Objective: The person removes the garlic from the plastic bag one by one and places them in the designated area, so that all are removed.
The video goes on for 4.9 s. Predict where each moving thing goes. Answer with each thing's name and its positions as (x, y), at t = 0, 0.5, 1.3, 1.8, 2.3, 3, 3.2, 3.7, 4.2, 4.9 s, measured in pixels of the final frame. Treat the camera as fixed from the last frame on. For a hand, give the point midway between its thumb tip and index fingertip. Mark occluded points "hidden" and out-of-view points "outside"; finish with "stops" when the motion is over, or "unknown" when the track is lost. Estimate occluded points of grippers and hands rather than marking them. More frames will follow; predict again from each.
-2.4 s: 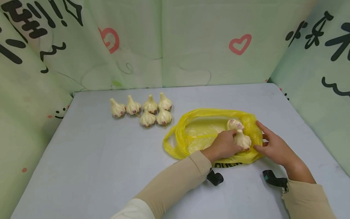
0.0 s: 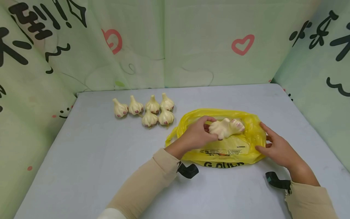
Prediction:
white garlic bulb: (220, 129) (205, 123) (174, 118) (157, 116) (140, 117) (133, 121) stops
left hand: (221, 129) (206, 123) (177, 118) (159, 116) (143, 117) (134, 120) stops

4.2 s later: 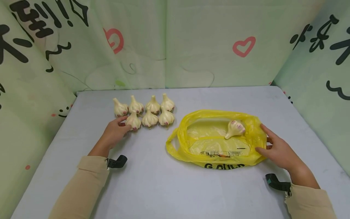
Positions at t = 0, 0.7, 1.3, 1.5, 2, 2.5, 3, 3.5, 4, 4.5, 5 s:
left hand: (135, 120) (134, 119) (135, 118) (135, 119) (134, 119) (134, 119) (134, 118) (133, 115) (149, 109) (197, 115) (230, 122)

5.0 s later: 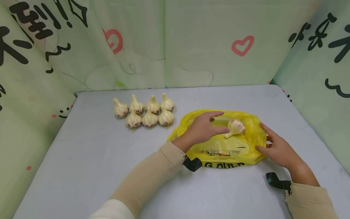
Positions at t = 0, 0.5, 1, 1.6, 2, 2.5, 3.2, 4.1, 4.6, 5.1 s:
white garlic bulb: (236, 127) (236, 128) (237, 126) (238, 132) (239, 133) (238, 132) (236, 132) (235, 129) (228, 127) (217, 123)
left hand: (230, 121) (242, 126) (243, 126) (242, 129) (241, 131) (241, 127) (242, 126) (240, 130) (233, 128) (222, 123)

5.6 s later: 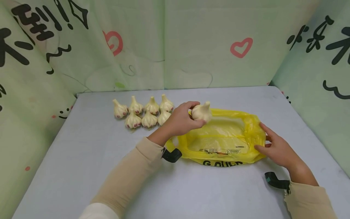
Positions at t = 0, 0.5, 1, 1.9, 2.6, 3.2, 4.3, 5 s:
white garlic bulb: (201, 113) (184, 110) (165, 110) (123, 115) (109, 120) (112, 121) (114, 122) (117, 122)
left hand: (206, 113) (189, 109) (170, 110) (126, 114) (113, 119) (116, 121) (118, 120) (119, 121)

